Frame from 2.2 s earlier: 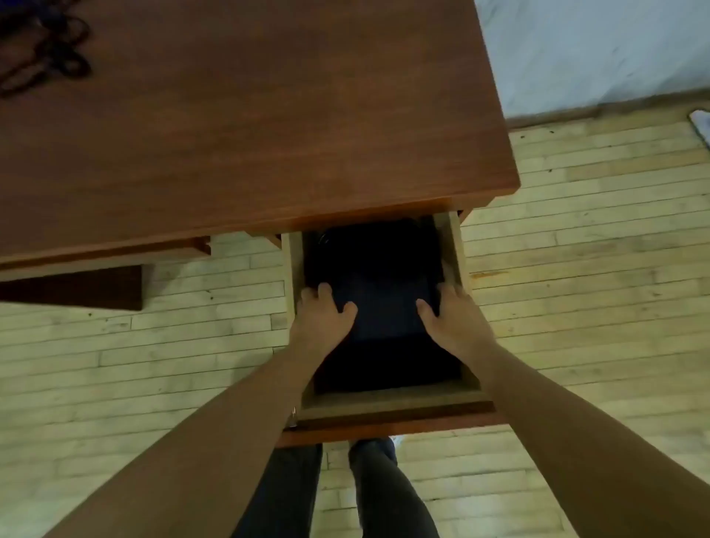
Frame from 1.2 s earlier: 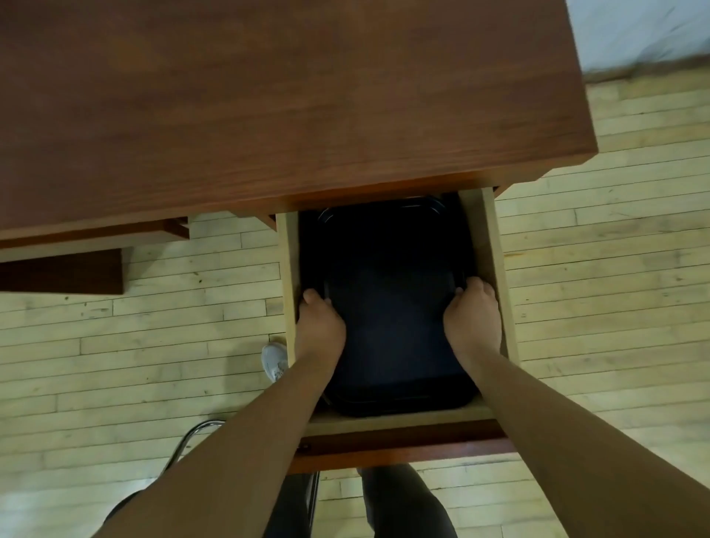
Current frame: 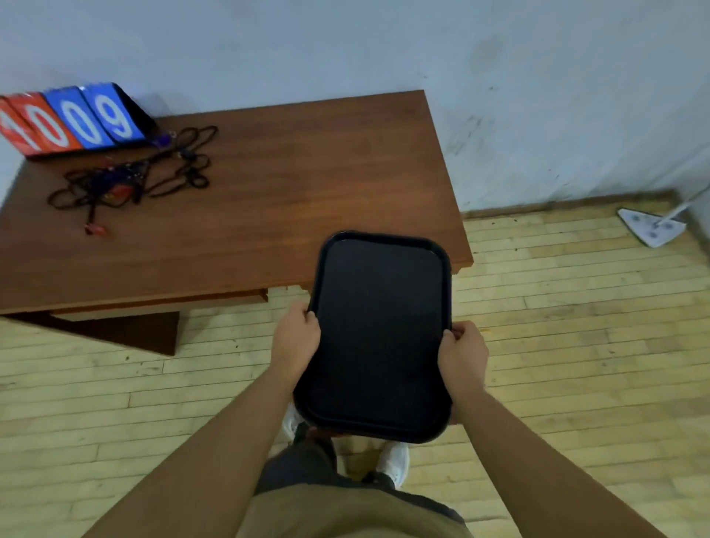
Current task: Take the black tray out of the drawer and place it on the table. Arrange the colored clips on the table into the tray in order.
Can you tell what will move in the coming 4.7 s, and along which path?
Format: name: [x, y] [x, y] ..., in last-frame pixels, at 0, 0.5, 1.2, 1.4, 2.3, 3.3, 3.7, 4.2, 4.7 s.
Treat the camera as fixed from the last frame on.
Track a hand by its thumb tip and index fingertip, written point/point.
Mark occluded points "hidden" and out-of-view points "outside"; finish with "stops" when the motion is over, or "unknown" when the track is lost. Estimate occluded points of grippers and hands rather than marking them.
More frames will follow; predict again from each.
black plastic tray: [377, 335] [283, 276] [210, 249] [210, 246] [215, 239] [197, 240] stops
left hand: [307, 310]/[314, 314] [208, 274]/[214, 274] [150, 253]/[163, 261] [153, 248]/[156, 256] [148, 219]/[140, 208] [111, 228]/[109, 234] [81, 211]/[86, 209] [100, 218]/[106, 217] [101, 233]/[97, 229]
right hand: [452, 331]/[446, 328] [345, 255]/[346, 251] [239, 214]/[253, 218] [244, 224]/[258, 225] [269, 255]/[272, 252] [225, 196]/[247, 186] [156, 183]/[169, 175] [119, 187]/[127, 181] [119, 186]/[130, 183]

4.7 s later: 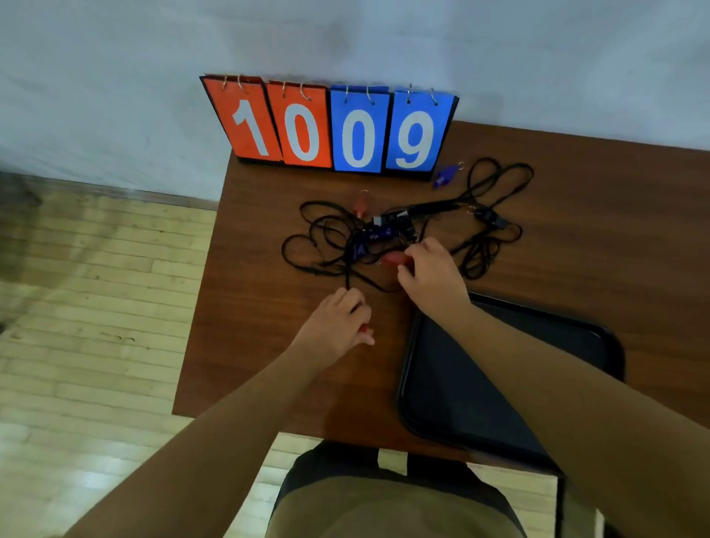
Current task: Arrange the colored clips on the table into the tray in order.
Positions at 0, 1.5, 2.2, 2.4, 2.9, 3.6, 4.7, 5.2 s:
red whistle with ring: [364, 331] [455, 323] [458, 316] [466, 313] [477, 309] [482, 318] stops
red whistle with ring: [396, 258] [508, 326] [497, 318] [487, 314] [489, 312] [494, 322] stops
blue whistle with ring: [358, 250] [358, 250] [358, 250] [358, 250] [358, 250] hidden [355, 241] [388, 266]
black whistle with gray tip: hidden [405, 225] [405, 225] [405, 225] [405, 225] [405, 225] [433, 235] [484, 267]
left hand: [375, 341]/[359, 323] [451, 333]/[446, 319] [461, 322]/[454, 315] [464, 320]/[460, 309] [476, 317]/[470, 310] [394, 252]/[390, 242] [361, 245]/[354, 230] [397, 271]/[394, 254]
right hand: [403, 266]/[409, 256] [499, 324]/[502, 314] [494, 326]/[500, 324] [485, 322]/[491, 321] [489, 319]/[492, 317] [471, 256]/[475, 244] [434, 238]/[444, 238] [489, 270]/[486, 264]

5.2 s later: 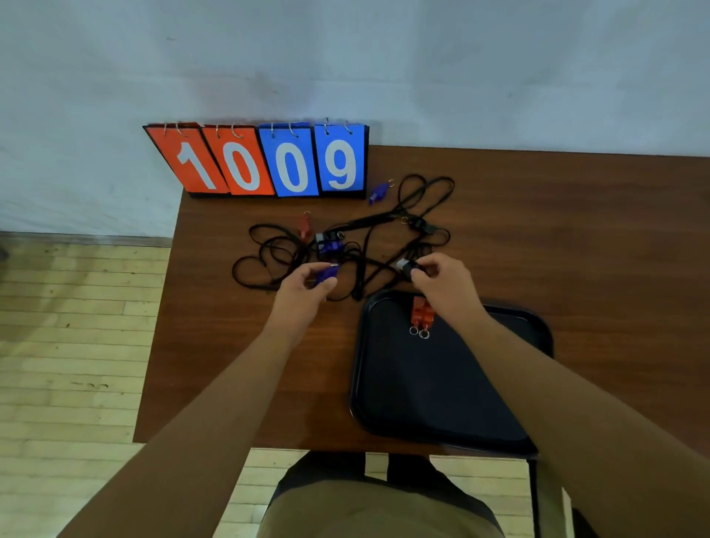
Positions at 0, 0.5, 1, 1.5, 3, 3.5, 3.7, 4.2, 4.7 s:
red whistle with ring: [305, 227] [305, 227] [305, 227] [305, 227] [305, 227] [305, 227] [305, 227] [305, 227] [286, 229]
blue whistle with ring: [325, 275] [381, 307] [389, 313] [398, 311] [416, 311] stops
black whistle with gray tip: [409, 267] [465, 313] [463, 324] [461, 324] [453, 316] stops
left hand: [333, 279]/[330, 264] [388, 310]/[383, 304] [403, 321]/[388, 313] [401, 322]/[391, 306] [416, 323]/[415, 309] [378, 280]/[376, 275] [330, 258]/[329, 247] [299, 232]/[309, 222] [292, 234]/[285, 205]
right hand: [414, 270]/[413, 265] [473, 320]/[474, 313] [466, 331]/[469, 328] [459, 330]/[466, 319] [459, 324]/[455, 308] [458, 284]/[456, 266] [418, 256]/[419, 240] [337, 251]/[336, 240] [332, 252]/[336, 241]

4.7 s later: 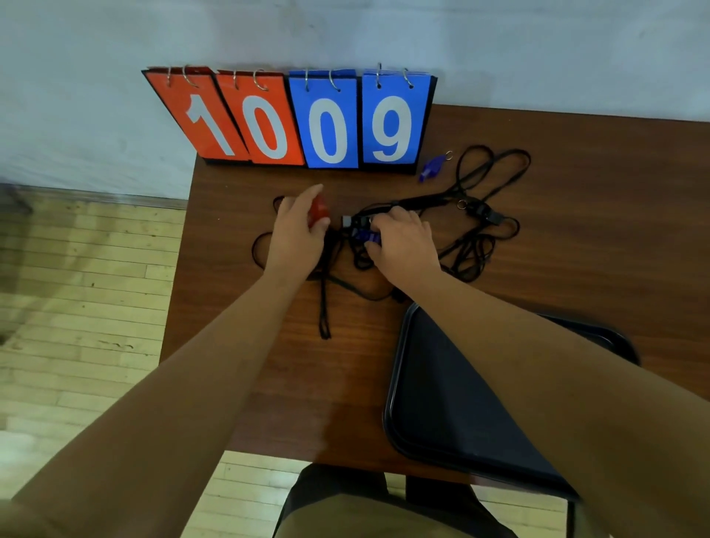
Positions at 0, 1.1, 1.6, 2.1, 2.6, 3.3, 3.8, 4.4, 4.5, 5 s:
red whistle with ring: [317, 211] [419, 318] [441, 323] [444, 322] [462, 316] [470, 320] stops
blue whistle with ring: [367, 236] [548, 341] [542, 337] [535, 337] [533, 332] [539, 331] stops
left hand: [325, 217]/[318, 179] [432, 314]/[415, 318] [450, 320]/[437, 316] [448, 324]/[440, 317] [462, 321]/[456, 313] [470, 326]/[463, 316] [467, 314]/[460, 302] [361, 231]/[362, 214] [358, 234]/[353, 212] [375, 231]/[360, 223]
right hand: [371, 241]/[376, 227] [547, 350]/[553, 345] [538, 345]/[547, 343] [534, 347]/[539, 342] [532, 339]/[533, 337] [543, 339]/[544, 329] [560, 324]/[565, 313] [496, 224]/[498, 213] [485, 218]/[493, 204] [484, 228]/[488, 221]

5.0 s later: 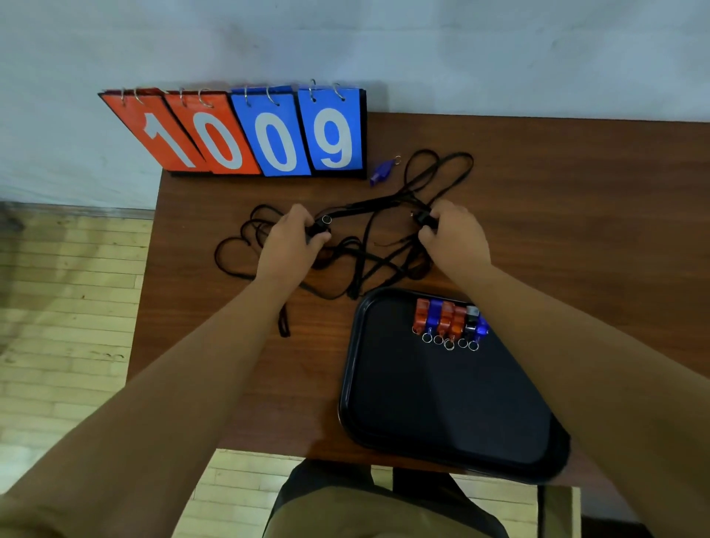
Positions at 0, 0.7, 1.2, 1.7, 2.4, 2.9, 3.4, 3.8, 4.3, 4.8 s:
black whistle with gray tip: [316, 228] [306, 221] [382, 304] [390, 310] [390, 310] [408, 309] [410, 306] [413, 310] stops
all-black whistle with ring: [427, 221] [450, 241] [518, 309] [535, 340] [505, 330] [498, 323] [500, 323] [502, 324] stops
left hand: [325, 233]/[311, 226] [322, 223]/[311, 204] [387, 305]/[374, 292] [391, 317]/[384, 307] [384, 320]/[381, 306] [405, 321]/[401, 305] [404, 318]/[401, 298] [408, 324]/[403, 303] [379, 285]/[376, 276] [334, 291]/[318, 260]
right hand: [427, 227]/[432, 220] [444, 245]/[447, 240] [516, 313]/[511, 299] [531, 346]/[547, 328] [508, 342]/[516, 329] [500, 333]/[507, 319] [499, 332]/[507, 318] [503, 334]/[511, 317] [489, 278]/[497, 262] [388, 184]/[394, 166]

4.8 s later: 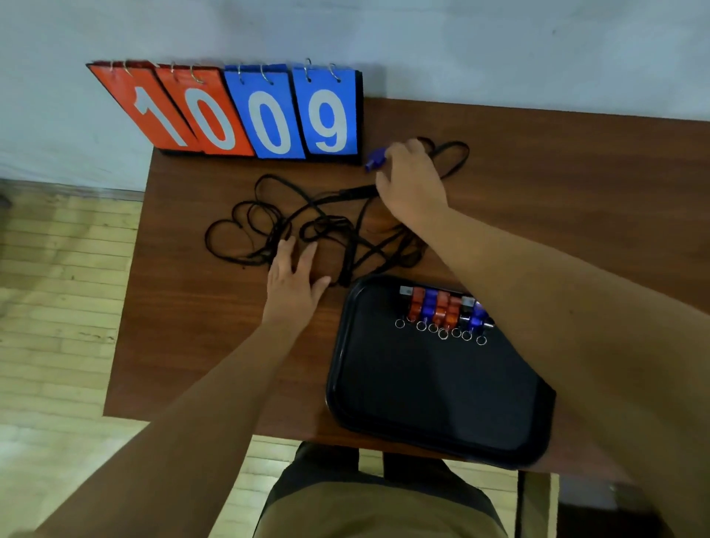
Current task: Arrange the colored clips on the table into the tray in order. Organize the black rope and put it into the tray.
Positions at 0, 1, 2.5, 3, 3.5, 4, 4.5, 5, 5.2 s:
blue whistle with ring: [376, 160] [465, 244] [506, 317] [513, 319] [509, 323] [505, 328] [501, 333] stops
black lanyard cord: [404, 246] [404, 246] [404, 246] [404, 246] [404, 246] [412, 242] [398, 200] [393, 177] [404, 176]
left hand: [325, 276]/[310, 245] [334, 270]/[324, 242] [390, 320]/[393, 297] [394, 317]/[388, 288] [364, 268]/[367, 256] [348, 251]/[351, 238] [398, 212]/[399, 198] [335, 162]/[346, 171] [319, 153]/[329, 155]
right hand: [383, 170]/[389, 152] [457, 251]/[463, 241] [502, 320]/[508, 313] [508, 317]/[514, 312] [450, 249]/[452, 237] [424, 242]/[421, 236] [408, 182]/[403, 184] [440, 175]/[437, 182] [472, 187]/[463, 190]

